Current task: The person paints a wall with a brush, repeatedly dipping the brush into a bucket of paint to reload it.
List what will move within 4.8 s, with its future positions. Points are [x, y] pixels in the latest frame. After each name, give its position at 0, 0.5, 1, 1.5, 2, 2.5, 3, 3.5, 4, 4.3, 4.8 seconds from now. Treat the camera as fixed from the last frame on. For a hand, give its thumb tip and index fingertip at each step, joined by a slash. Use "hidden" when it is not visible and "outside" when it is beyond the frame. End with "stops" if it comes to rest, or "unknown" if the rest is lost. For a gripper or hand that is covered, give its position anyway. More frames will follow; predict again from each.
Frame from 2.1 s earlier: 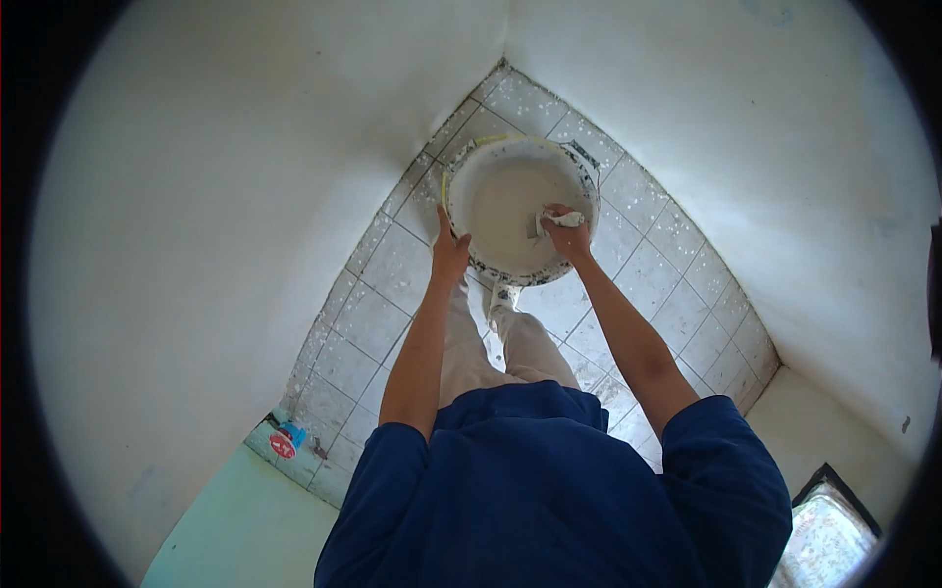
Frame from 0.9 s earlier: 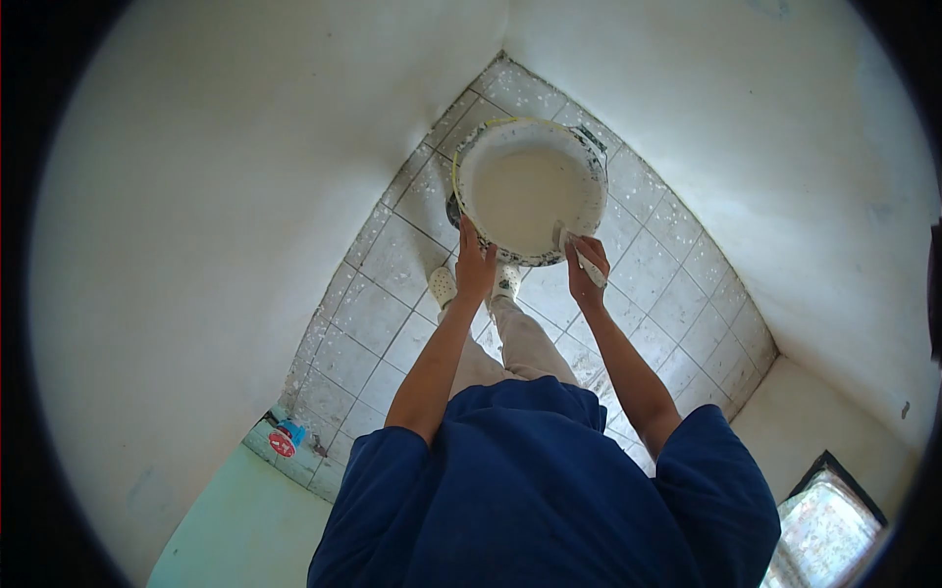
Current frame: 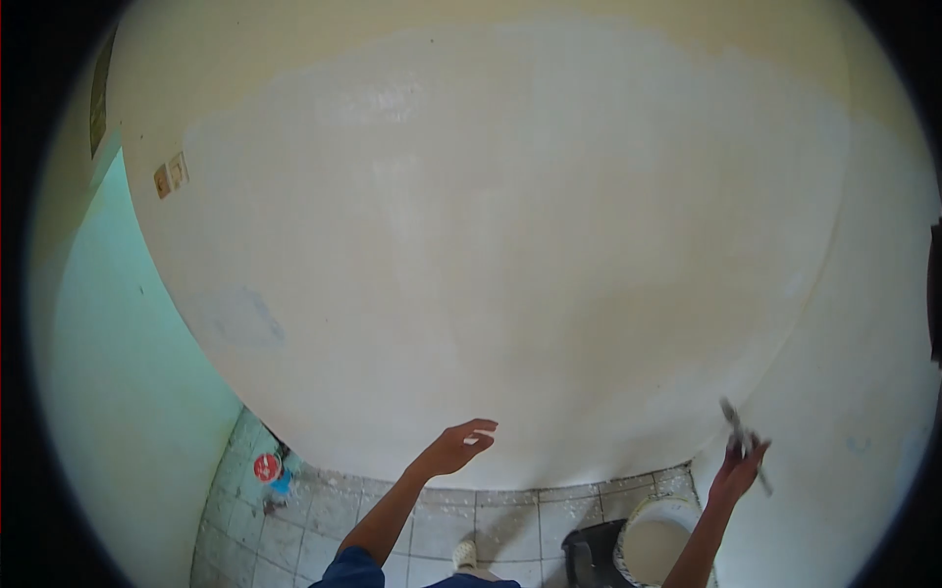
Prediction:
white-handled paintbrush: [745, 444] [614, 141] [571, 165] [575, 138] [612, 103] [632, 110] [649, 100] [656, 111] [675, 109] [646, 257] [579, 268]
left hand: [492, 440]/[495, 426] [444, 248]/[449, 233] [478, 247]/[481, 233] [506, 255]/[506, 242] [526, 253]/[524, 240] [549, 254]/[547, 241] [552, 260]/[550, 249] [536, 271]/[534, 258] [559, 274]/[555, 262] [535, 278]/[532, 264] [476, 288]/[472, 276]
right hand: [767, 444]/[751, 433] [607, 119]/[606, 131] [557, 164]/[565, 164] [562, 136]/[573, 137] [598, 96]/[608, 99] [619, 101]/[629, 106] [633, 95]/[640, 105] [638, 110]/[647, 117] [656, 100]/[665, 109] [627, 236]/[634, 240] [564, 256]/[574, 260]

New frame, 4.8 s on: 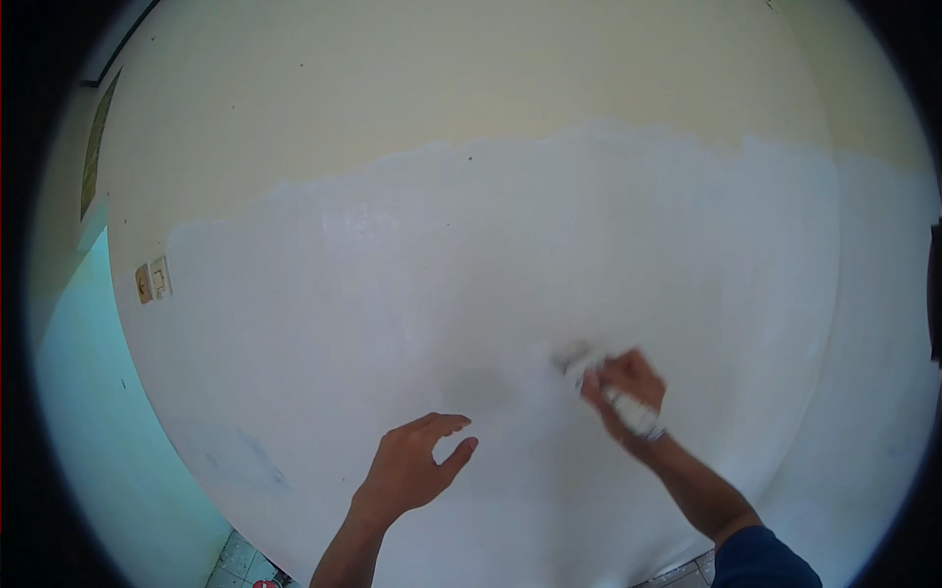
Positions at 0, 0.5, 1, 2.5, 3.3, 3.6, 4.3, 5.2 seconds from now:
white-handled paintbrush: [603, 390] [583, 399] [558, 465] outside outside outside [769, 485] [699, 211]
left hand: [474, 441]/[467, 424] [470, 449]/[464, 431] [439, 473]/[434, 456] outside outside outside [603, 537]/[602, 519] [628, 405]/[625, 383]
right hand: [581, 379]/[595, 381] [565, 388]/[576, 390] [547, 456]/[553, 460] outside outside outside [782, 477]/[777, 471] [682, 203]/[687, 206]

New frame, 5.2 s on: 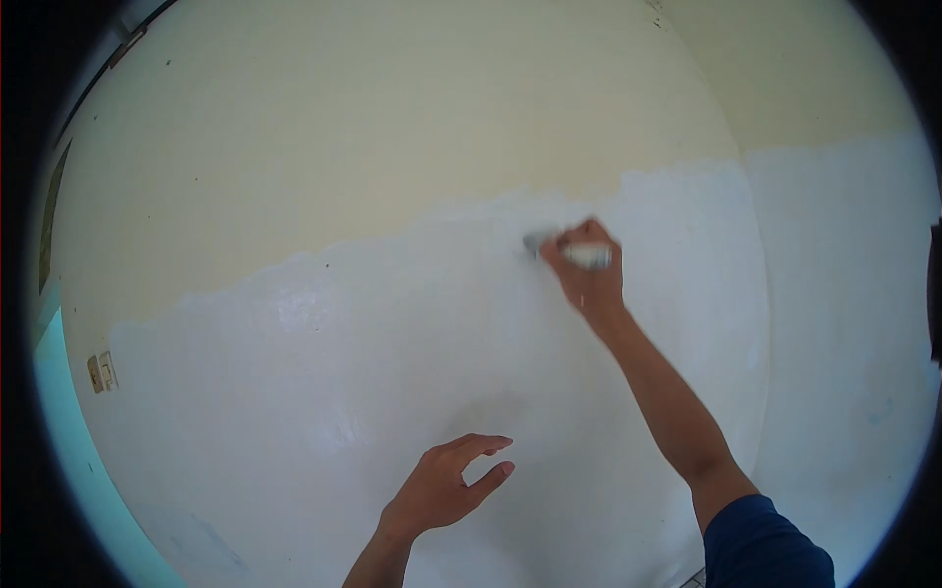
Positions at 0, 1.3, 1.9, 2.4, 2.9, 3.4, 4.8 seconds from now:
white-handled paintbrush: [568, 250] [597, 381] [588, 331] [588, 375] [584, 414] [560, 416] [590, 274]
left hand: [513, 467]/[509, 444] [492, 471]/[487, 452] [476, 478]/[468, 465] [470, 488]/[464, 471] [462, 524]/[456, 501] [460, 509]/[453, 488] [469, 532]/[465, 515]
right hand: [547, 246]/[554, 248] [566, 365]/[572, 370] [562, 317]/[572, 329] [554, 360]/[564, 362] [557, 397]/[561, 402] [538, 399]/[552, 408] [575, 269]/[586, 281]

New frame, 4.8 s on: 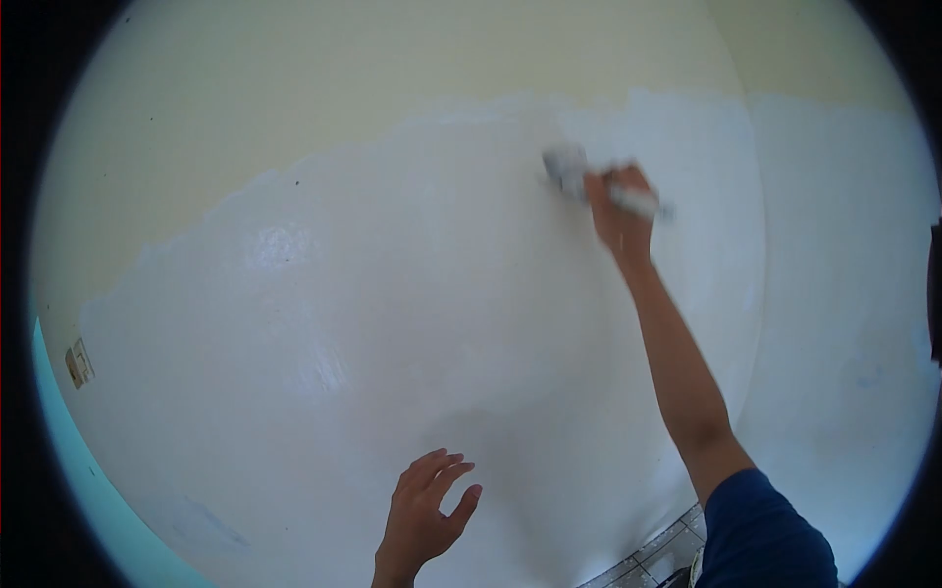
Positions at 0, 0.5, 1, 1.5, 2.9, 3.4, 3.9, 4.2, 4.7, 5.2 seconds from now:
white-handled paintbrush: [603, 187] [625, 203] [543, 368] [506, 360] outside [736, 577] [718, 582] [736, 582] [761, 581] [716, 468]
left hand: [474, 491]/[468, 471] [524, 484]/[521, 463] [455, 508]/[448, 489] [413, 539]/[407, 519] outside outside/[691, 577] outside/[694, 585] outside/[693, 586] outside [541, 573]/[539, 562]
right hand: [586, 180]/[597, 195] [616, 200]/[623, 211] [527, 343]/[535, 358] [468, 333]/[481, 345] outside [728, 577]/[734, 570] [709, 584]/[713, 577] [731, 579]/[734, 577] [766, 579]/[763, 576] [724, 459]/[720, 448]

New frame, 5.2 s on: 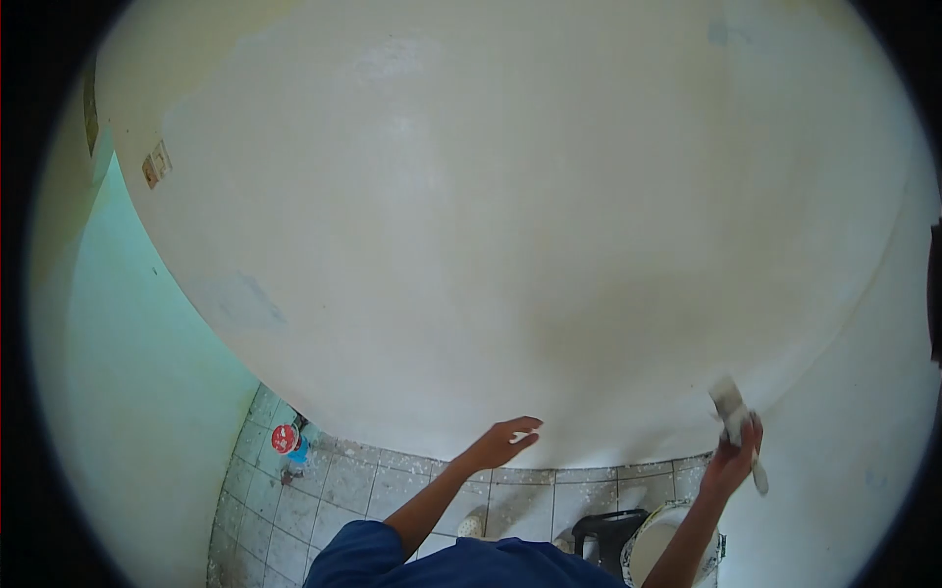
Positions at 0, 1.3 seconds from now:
white-handled paintbrush: [739, 431] [540, 266]
left hand: [536, 437]/[540, 425] [429, 366]/[438, 349]
right hand: [750, 426]/[753, 412] [528, 246]/[540, 258]

